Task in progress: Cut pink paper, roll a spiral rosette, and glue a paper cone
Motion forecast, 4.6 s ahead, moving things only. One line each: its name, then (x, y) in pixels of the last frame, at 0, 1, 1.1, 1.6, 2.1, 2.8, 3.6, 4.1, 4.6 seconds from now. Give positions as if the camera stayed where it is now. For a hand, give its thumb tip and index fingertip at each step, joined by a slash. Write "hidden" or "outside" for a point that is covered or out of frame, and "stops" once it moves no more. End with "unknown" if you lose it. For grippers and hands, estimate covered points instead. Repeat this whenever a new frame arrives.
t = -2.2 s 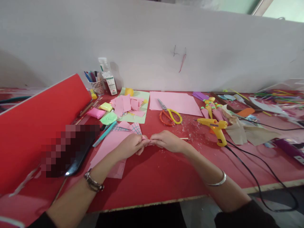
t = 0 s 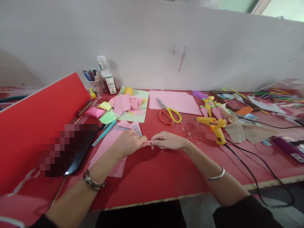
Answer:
bunch of curled pink paper petals: (148, 142) (143, 124) (144, 125) (147, 127) (146, 129) (143, 130) (143, 131) (144, 132) (145, 134)
left hand: (150, 143)/(141, 143) (141, 126)/(144, 128) (144, 128)/(145, 130) (147, 132)/(149, 133) (143, 133)/(150, 128) (138, 128)/(145, 131) (141, 127)/(147, 128) (142, 129)/(148, 129) (143, 130)/(149, 131)
right hand: (150, 143)/(152, 151) (162, 123)/(159, 122) (157, 126)/(155, 127) (149, 133)/(147, 133) (149, 133)/(147, 136) (152, 132)/(150, 136) (149, 136)/(144, 138) (147, 138)/(146, 141) (146, 139)/(146, 143)

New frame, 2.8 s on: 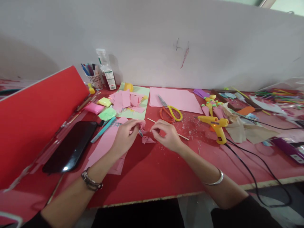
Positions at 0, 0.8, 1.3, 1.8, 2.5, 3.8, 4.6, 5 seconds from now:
bunch of curled pink paper petals: (143, 127) (143, 129) (144, 130) (145, 131) (148, 132) (148, 132) (145, 131) (146, 130)
left hand: (139, 125)/(145, 129) (141, 125)/(147, 125) (142, 126)/(148, 127) (143, 127)/(149, 129) (144, 130)/(152, 128) (143, 130)/(152, 126) (141, 127)/(148, 127) (142, 126)/(149, 126)
right hand: (153, 130)/(151, 134) (149, 134)/(144, 135) (147, 136)/(146, 138) (146, 137)/(146, 141) (148, 132)/(150, 138) (147, 134)/(147, 137) stops

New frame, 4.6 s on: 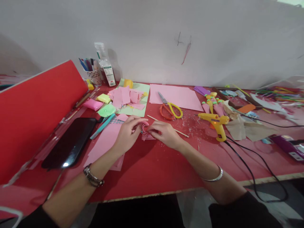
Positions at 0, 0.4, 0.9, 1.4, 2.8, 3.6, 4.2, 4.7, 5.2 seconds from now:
bunch of curled pink paper petals: (145, 128) (146, 127) (146, 127) (145, 127) (147, 122) (147, 120) (141, 125) (148, 123) (150, 120)
left hand: (141, 123)/(148, 123) (142, 123)/(149, 123) (147, 127)/(149, 122) (147, 127)/(149, 122) (143, 126)/(144, 116) (137, 121)/(141, 117) (145, 128)/(147, 119) (132, 118)/(137, 115) (134, 121)/(139, 117)
right hand: (150, 132)/(146, 134) (148, 132)/(146, 134) (148, 134)/(147, 137) (150, 129)/(148, 132) (155, 125)/(152, 128) (155, 123)/(152, 126) (149, 128)/(147, 131) (156, 123)/(152, 126) (156, 123)/(155, 123)

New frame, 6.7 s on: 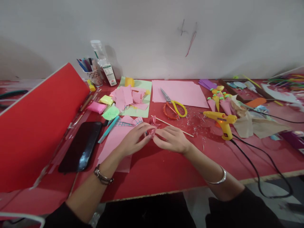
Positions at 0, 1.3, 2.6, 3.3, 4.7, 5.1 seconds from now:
bunch of curled pink paper petals: (152, 134) (152, 130) (152, 131) (150, 131) (153, 127) (156, 120)
left hand: (152, 135)/(157, 130) (150, 133)/(155, 127) (152, 135)/(154, 129) (151, 136)/(154, 129) (145, 127)/(150, 131) (138, 121)/(142, 125)
right hand: (155, 136)/(152, 141) (155, 133)/(154, 134) (155, 135)/(155, 136) (154, 135)/(155, 135) (162, 125)/(161, 126) (163, 121)/(164, 122)

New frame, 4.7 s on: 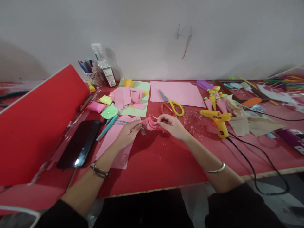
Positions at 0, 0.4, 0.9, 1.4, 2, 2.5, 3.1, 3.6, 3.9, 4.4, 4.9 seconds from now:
bunch of curled pink paper petals: (151, 119) (151, 119) (151, 119) (151, 119) (151, 119) (149, 119) (137, 114) (148, 125) (145, 122) (146, 122) (149, 123)
bunch of curled pink paper petals: (150, 124) (153, 118) (145, 126) (147, 124) (153, 135) stops
yellow hot glue gun: (219, 119) (219, 119) (219, 119) (219, 119) (219, 119) (219, 119) (219, 119) (218, 116) (219, 97) (179, 114) (178, 115)
left hand: (142, 124)/(147, 129) (135, 118)/(140, 123) (149, 131)/(148, 115) (136, 127)/(142, 119) (143, 121)/(145, 115) (146, 121)/(149, 119) (141, 119)/(140, 119) (149, 127)/(150, 129) (143, 124)/(143, 132) (141, 125)/(140, 128) (143, 127)/(141, 131)
right hand: (158, 123)/(158, 123) (160, 119)/(160, 120) (153, 129)/(153, 131) (156, 126)/(156, 126) (160, 136)/(161, 137) (160, 137)/(158, 137) (182, 137)/(181, 138) (216, 122)/(215, 122) (203, 109)/(208, 112) (168, 121)/(174, 124) (170, 120)/(175, 125)

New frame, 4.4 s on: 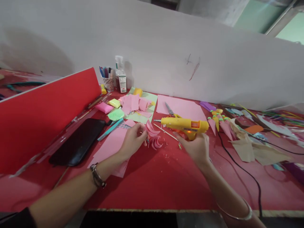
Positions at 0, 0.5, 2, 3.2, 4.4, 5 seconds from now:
bunch of curled pink paper petals: (152, 129) (154, 131) (153, 131) (149, 127) (147, 126) (152, 137)
yellow hot glue gun: (187, 126) (185, 126) (184, 127) (182, 127) (180, 125) (218, 134)
left hand: (147, 131)/(145, 134) (148, 133)/(146, 137) (148, 132)/(145, 136) (145, 129)/(142, 133) (143, 127)/(140, 131) (149, 134)/(147, 138)
right hand: (174, 131)/(180, 135) (176, 131)/(180, 137) (181, 133)/(180, 133) (181, 136)/(179, 138) (177, 133)/(180, 131) (215, 141)/(216, 138)

